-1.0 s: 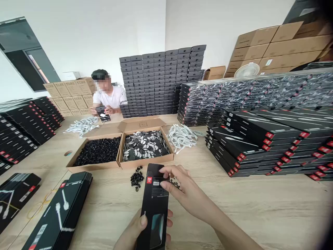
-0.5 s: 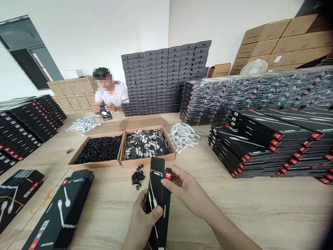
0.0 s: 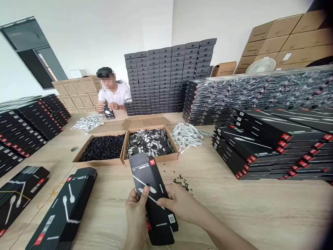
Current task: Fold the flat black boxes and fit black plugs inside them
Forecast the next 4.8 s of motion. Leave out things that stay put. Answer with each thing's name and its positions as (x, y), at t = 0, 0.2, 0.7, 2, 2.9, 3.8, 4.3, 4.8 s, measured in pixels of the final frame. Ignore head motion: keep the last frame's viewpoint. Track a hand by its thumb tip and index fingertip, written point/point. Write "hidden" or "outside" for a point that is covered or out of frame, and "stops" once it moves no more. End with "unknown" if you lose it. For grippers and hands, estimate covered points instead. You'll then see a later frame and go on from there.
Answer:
black cable box: (152, 198) (148, 196) (154, 208) (165, 235) (163, 238) (161, 247) (162, 231) (152, 246)
left hand: (149, 187)/(147, 187) (143, 183)/(143, 183) (150, 188)/(150, 186) (152, 208)/(157, 204) (149, 202)/(151, 205) (147, 215)/(149, 216) (144, 204)/(141, 197) outside/(166, 247)
right hand: (157, 203)/(159, 204) (159, 201)/(157, 199) (158, 203)/(156, 185) (161, 190)/(158, 197) (158, 204)/(151, 201) (160, 225)/(158, 207) (163, 210)/(164, 187) (163, 246)/(161, 231)

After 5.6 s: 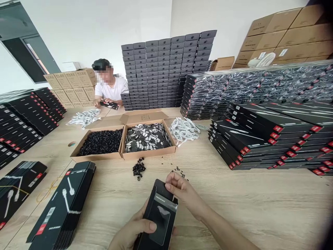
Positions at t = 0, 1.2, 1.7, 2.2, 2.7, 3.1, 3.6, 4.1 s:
black cable box: (159, 219) (153, 217) (127, 217) (123, 216) (130, 212) (139, 209) (140, 205) (142, 204)
small black plug: hidden hidden hidden (144, 168) (141, 179) (143, 179) stops
left hand: (156, 229)/(165, 201) (158, 223)/(159, 197) (124, 200)/(138, 197) (120, 199)/(132, 193) (127, 197)/(132, 184) (137, 199)/(139, 183) (145, 204)/(142, 183) (147, 205)/(141, 183)
right hand: (165, 183)/(167, 184) (165, 188)/(161, 189) (145, 168)/(144, 168) (145, 168)/(143, 168) (142, 176)/(142, 176) (145, 178)/(151, 172) (144, 180)/(155, 176) (145, 180)/(155, 178)

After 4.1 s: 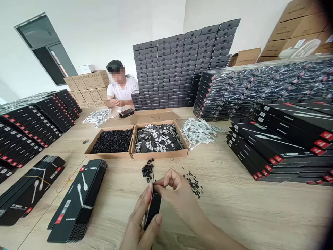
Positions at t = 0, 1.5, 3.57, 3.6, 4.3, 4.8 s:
black cable box: (152, 212) (155, 218) (264, 136) stops
black cable box: hidden hidden (144, 195) (144, 195) (165, 203) (153, 194)
left hand: (156, 211)/(151, 187) (150, 213)/(150, 188) unknown
right hand: (155, 185)/(165, 184) (159, 176)/(163, 177) (177, 182)/(169, 174) (175, 180)/(169, 171) (170, 174)/(170, 167) (161, 194)/(160, 193)

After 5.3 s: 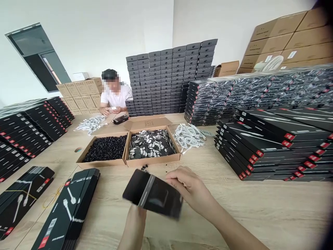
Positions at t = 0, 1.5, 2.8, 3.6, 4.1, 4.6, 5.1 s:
black cable box: (153, 194) (166, 223) (149, 218) (153, 209) (155, 208) (158, 210) (138, 194)
small black plug: hidden hidden (144, 170) (162, 190) (164, 190) hidden hidden
left hand: (137, 182)/(150, 179) (168, 204)/(163, 194) (147, 210)/(149, 197) (156, 215)/(155, 190) (152, 220)/(160, 187) (164, 211)/(156, 187) (124, 182)/(116, 176)
right hand: (167, 179)/(164, 182) (162, 189)/(164, 191) (145, 171)/(144, 170) (165, 189)/(170, 185) (165, 188)/(169, 188) (162, 182)/(164, 179) (162, 201)/(159, 180)

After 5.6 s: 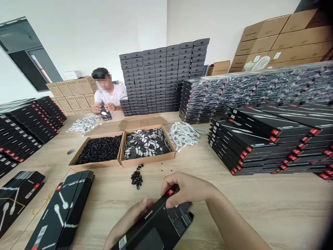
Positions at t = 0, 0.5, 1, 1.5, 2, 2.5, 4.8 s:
black cable box: (155, 226) (158, 210) (161, 211) (162, 230) (161, 237) (161, 238) (231, 128)
left hand: (147, 208)/(149, 191) (157, 203)/(163, 188) (154, 194)/(145, 174) (150, 208)/(150, 203) (148, 209)/(146, 203) (147, 209)/(145, 202) (111, 192)/(126, 187)
right hand: (168, 207)/(163, 197) (164, 171)/(163, 169) (159, 170)/(156, 173) (159, 196)/(154, 196) (151, 196)/(147, 197) (150, 199)/(146, 202) (209, 150)/(211, 140)

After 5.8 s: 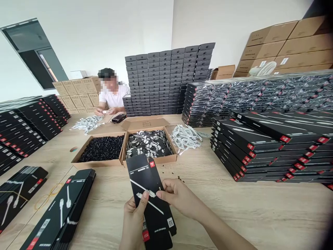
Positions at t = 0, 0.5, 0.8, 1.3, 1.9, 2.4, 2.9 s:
black cable box: (151, 201) (146, 203) (155, 217) (157, 229) (158, 238) (160, 235) (160, 238)
left hand: (149, 191)/(152, 192) (150, 200)/(151, 189) (150, 203)/(148, 192) (147, 212)/(145, 195) (148, 213)/(150, 210) (148, 210)/(150, 205) (148, 212)/(147, 208)
right hand: (156, 192)/(164, 197) (154, 212)/(154, 216) (157, 186)/(158, 178) (160, 199)/(159, 202) (162, 203)/(169, 219) (158, 194)/(150, 191) (153, 203)/(148, 199)

